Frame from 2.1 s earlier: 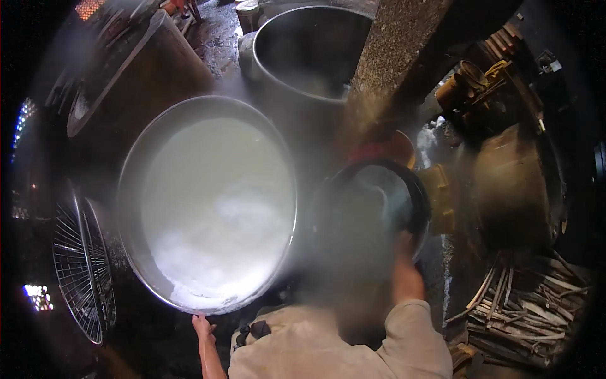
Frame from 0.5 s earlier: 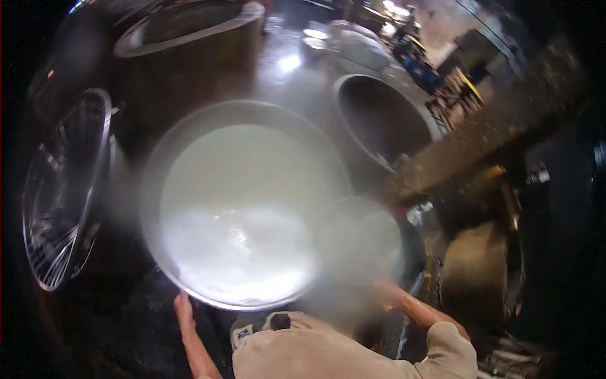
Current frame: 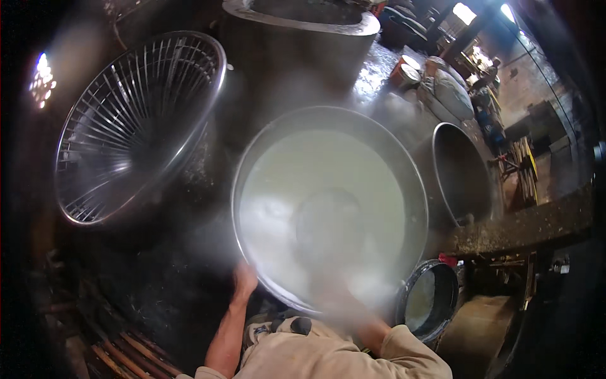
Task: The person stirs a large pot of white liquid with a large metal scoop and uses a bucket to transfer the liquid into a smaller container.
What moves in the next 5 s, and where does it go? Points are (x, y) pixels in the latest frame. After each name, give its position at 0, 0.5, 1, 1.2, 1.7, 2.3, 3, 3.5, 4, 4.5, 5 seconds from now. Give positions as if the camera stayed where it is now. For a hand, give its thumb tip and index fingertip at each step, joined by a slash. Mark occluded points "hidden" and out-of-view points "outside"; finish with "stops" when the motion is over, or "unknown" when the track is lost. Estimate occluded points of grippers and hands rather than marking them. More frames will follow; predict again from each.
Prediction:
large round metal scoop: (329, 230) (341, 231) (448, 275) (425, 297) (397, 299) (412, 295) (433, 289) (343, 239) (329, 228) (411, 220) (415, 296)
left hand: (253, 263)/(248, 264) (254, 262)/(248, 263) (252, 272)/(246, 271) (260, 289)/(254, 290) (249, 288)/(248, 293) (249, 287)/(249, 292) (278, 298)/(274, 300) (256, 270)/(250, 270) (262, 271)/(255, 268) (248, 266)/(246, 267) (262, 290)/(257, 290)
right hand: (319, 275)/(321, 276) (346, 269)/(348, 270) (445, 305)/(454, 298) (440, 323)/(447, 318) (381, 316)/(380, 316) (392, 315)/(393, 316) (428, 329)/(431, 329) (342, 289)/(341, 290) (325, 270)/(324, 270) (418, 265)/(423, 264) (435, 317)/(440, 315)

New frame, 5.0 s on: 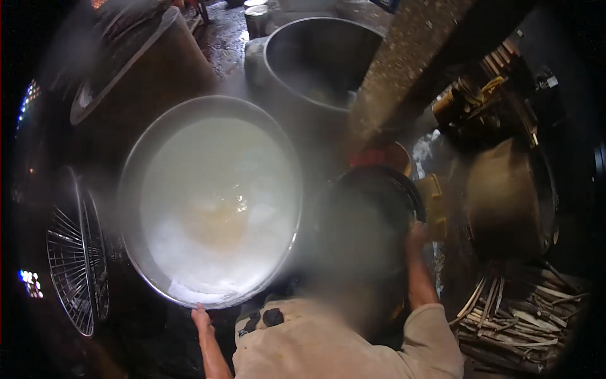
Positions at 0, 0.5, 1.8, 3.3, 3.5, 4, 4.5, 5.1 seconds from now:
large round metal scoop: (367, 216) (360, 227) (331, 223) (242, 191) (254, 169) (164, 189) (156, 217) (222, 250)
left hand: (199, 304)/(201, 305) (195, 305)/(199, 307) (207, 304)/(209, 308) (184, 287)/(184, 286) (178, 290)/(178, 289) (173, 283)/(172, 284) (164, 277)/(165, 277) (163, 273)/(165, 273)
right hand: (410, 225)/(416, 219) (334, 248)/(334, 250) (365, 273)/(367, 272) (273, 219)/(274, 219) (294, 189)/(298, 187) (199, 197)/(192, 176) (169, 207)/(169, 197) (229, 227)/(234, 223)

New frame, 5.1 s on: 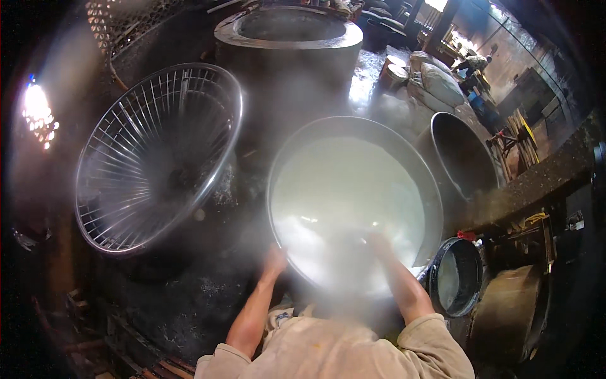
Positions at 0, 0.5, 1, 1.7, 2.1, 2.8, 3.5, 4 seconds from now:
large round metal scoop: (343, 254) (391, 263) (401, 205) (340, 243) (310, 238) (321, 242) (379, 271) (401, 210)
left hand: (284, 247)/(277, 247) (282, 257)/(277, 258) (284, 254)/(276, 252) (289, 255)/(281, 251) (291, 261)/(285, 254) (292, 259)/(280, 253) (285, 256)/(271, 249) (290, 254)/(271, 249)
right hand: (366, 239)/(368, 238) (424, 255)/(427, 248) (419, 215)/(424, 210) (365, 254)/(367, 248) (351, 250)/(356, 237) (346, 229)/(348, 223) (412, 268)/(414, 259) (422, 222)/(425, 216)

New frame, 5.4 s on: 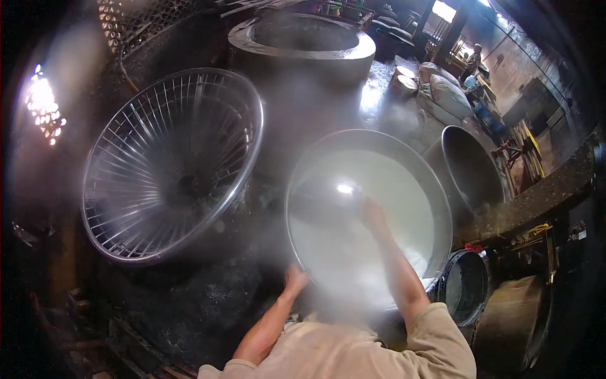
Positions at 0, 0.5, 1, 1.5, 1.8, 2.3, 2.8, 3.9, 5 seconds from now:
large round metal scoop: (327, 202) (342, 254) (385, 283) (421, 224) (396, 236) (351, 258) (323, 235) (369, 279) (372, 253)
left hand: (311, 271)/(301, 266) (308, 269)/(296, 265) (303, 266)/(291, 259) (302, 266)/(286, 260) unknown
right hand: (362, 209)/(366, 203) (370, 246)/(373, 240) (414, 281)/(418, 275) (441, 239)/(445, 232) (416, 245)/(418, 240) (378, 271)/(380, 266) (367, 248)/(369, 238) (399, 274)/(401, 271) (399, 258)/(401, 254)

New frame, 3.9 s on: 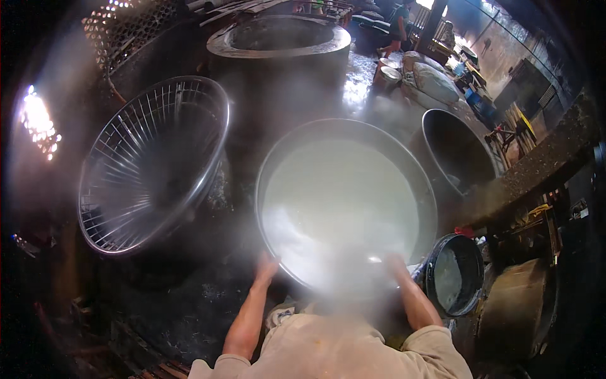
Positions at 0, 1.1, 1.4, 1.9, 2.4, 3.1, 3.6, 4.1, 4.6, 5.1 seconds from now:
large round metal scoop: (352, 268) (353, 241) (329, 249) (299, 232) (315, 228) (366, 272) (398, 209) (355, 237) (306, 242) (299, 196)
right hand: (382, 262)/(385, 259) (381, 246)/(384, 241) (359, 262)/(362, 254) (342, 247)/(346, 235) (340, 215)/(344, 209) (400, 270)/(402, 263) (422, 224)/(426, 217) (380, 246)/(382, 241) (340, 263)/(343, 255) (336, 202)/(339, 193)

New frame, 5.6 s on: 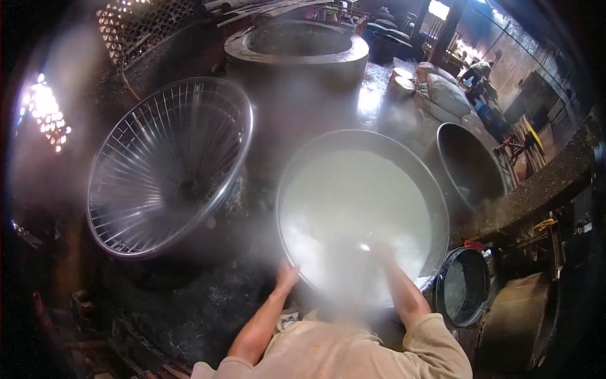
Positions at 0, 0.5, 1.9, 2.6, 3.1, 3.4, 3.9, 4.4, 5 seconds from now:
large round metal scoop: (347, 261) (383, 281) (326, 251) (330, 227) (359, 273) (387, 282) (406, 221) (361, 254) (344, 275)
right hand: (371, 251)/(373, 246) (417, 280)/(418, 274) (357, 274)/(359, 266) (357, 221)/(360, 216) (386, 265)/(387, 262) (420, 280)/(422, 271) (429, 239)/(431, 233) (384, 259)/(385, 256) (373, 289)/(376, 274)

